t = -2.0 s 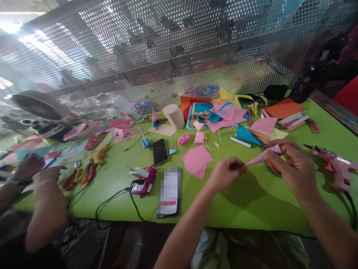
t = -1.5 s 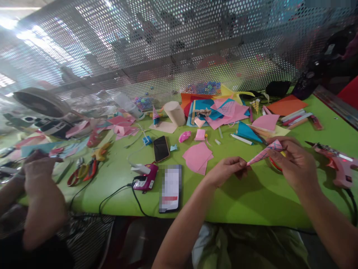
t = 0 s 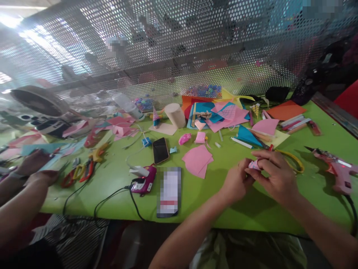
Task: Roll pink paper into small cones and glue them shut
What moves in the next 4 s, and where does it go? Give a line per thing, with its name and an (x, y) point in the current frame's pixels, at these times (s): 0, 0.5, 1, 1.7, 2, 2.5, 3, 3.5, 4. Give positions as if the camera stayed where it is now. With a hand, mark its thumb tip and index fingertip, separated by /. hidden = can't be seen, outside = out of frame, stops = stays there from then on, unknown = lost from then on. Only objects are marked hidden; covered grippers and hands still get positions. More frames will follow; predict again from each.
left hand: (257, 174)/(254, 170) (256, 172)/(246, 173) (258, 172)/(248, 173) (253, 173)/(247, 172) (251, 172)/(247, 170) (253, 170)/(248, 168) (253, 176)/(247, 172) (254, 173)/(246, 173) (241, 167)/(238, 166)
right hand: (250, 167)/(255, 169) (259, 164)/(255, 158) (262, 162)/(257, 157) (253, 167)/(251, 166) (251, 168)/(250, 168) (260, 163)/(257, 161) (258, 166)/(253, 166) (258, 166)/(255, 166) (258, 163)/(258, 152)

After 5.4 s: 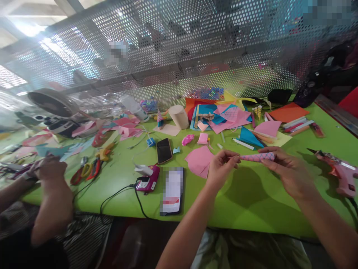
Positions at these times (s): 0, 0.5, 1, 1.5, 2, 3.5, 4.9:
pink paper piece with grid pattern: (258, 157) (250, 156) (231, 157) (250, 176) (253, 180) (253, 179) (235, 159)
left hand: (240, 156)/(237, 157) (247, 157)/(251, 150) (229, 149)/(235, 152) (257, 170)/(265, 174) (260, 175)/(267, 177) (263, 180)/(266, 175) (236, 153)/(234, 153)
right hand: (261, 159)/(259, 158) (256, 159)/(254, 156) (256, 162)/(255, 162) (262, 159)/(259, 155) (262, 160)/(260, 161) (259, 158)/(261, 162) (248, 168)/(239, 161)

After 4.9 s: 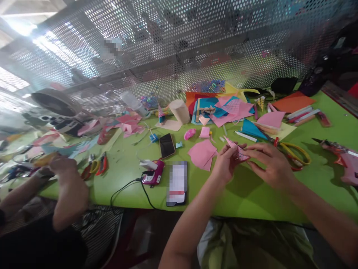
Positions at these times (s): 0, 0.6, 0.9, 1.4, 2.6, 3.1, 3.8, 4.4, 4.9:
pink paper piece with grid pattern: (238, 151) (238, 150) (237, 149) (237, 148) (257, 151) (259, 152) (257, 143) (259, 150) (254, 152)
left hand: (238, 145)/(236, 145) (240, 146)/(238, 144) (240, 146)/(239, 142) (241, 146)/(240, 139) (239, 148)/(242, 146) (243, 155)/(243, 165) (242, 150)/(241, 159) (259, 166)/(251, 156) (242, 156)/(242, 147)
right hand: (251, 159)/(241, 152) (250, 159)/(243, 154) (250, 160)/(241, 156) (248, 162)/(240, 158) (260, 153)/(260, 150) (263, 153)/(262, 150) (265, 145)/(265, 139) (264, 152)/(264, 154) (263, 157)/(269, 163)

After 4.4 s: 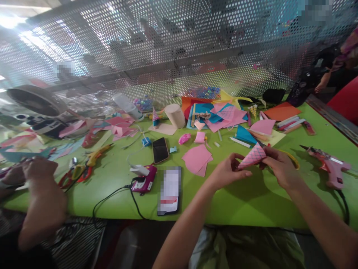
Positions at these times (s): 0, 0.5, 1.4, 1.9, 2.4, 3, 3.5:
pink paper piece with grid pattern: (253, 156) (247, 157) (253, 179) (242, 179) (236, 177) (239, 176) (241, 178)
pink hot glue gun: (330, 164) (330, 164) (330, 164) (330, 164) (331, 167) (333, 172) hidden
left hand: (252, 171)/(245, 162) (237, 162)/(236, 153) (254, 211)/(262, 197) (244, 210)/(249, 198) (235, 198)/(244, 197) (241, 193)/(244, 193) (239, 194)/(247, 185)
right hand: (257, 158)/(257, 160) (256, 162)/(262, 169) (266, 184)/(275, 191) (316, 174)/(318, 172) unknown

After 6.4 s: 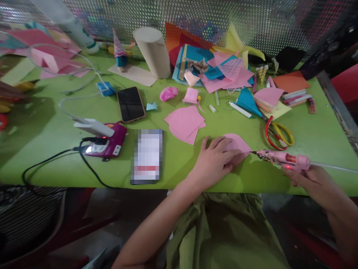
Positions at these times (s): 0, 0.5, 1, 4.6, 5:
pink hot glue gun: (284, 159) (285, 159) hidden (268, 172) (270, 172)

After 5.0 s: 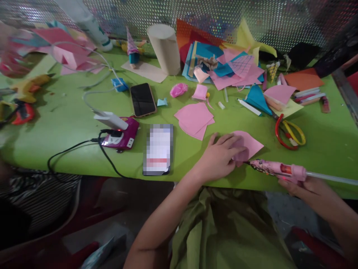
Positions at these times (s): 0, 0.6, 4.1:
pink paper piece with grid pattern: (246, 146) (245, 146) (232, 147)
pink hot glue gun: (280, 170) (292, 159) hidden
left hand: (232, 161)/(246, 152) (236, 159)/(248, 152) (221, 137)/(229, 121)
right hand: (278, 181)/(292, 195) (286, 168)/(280, 164) unknown

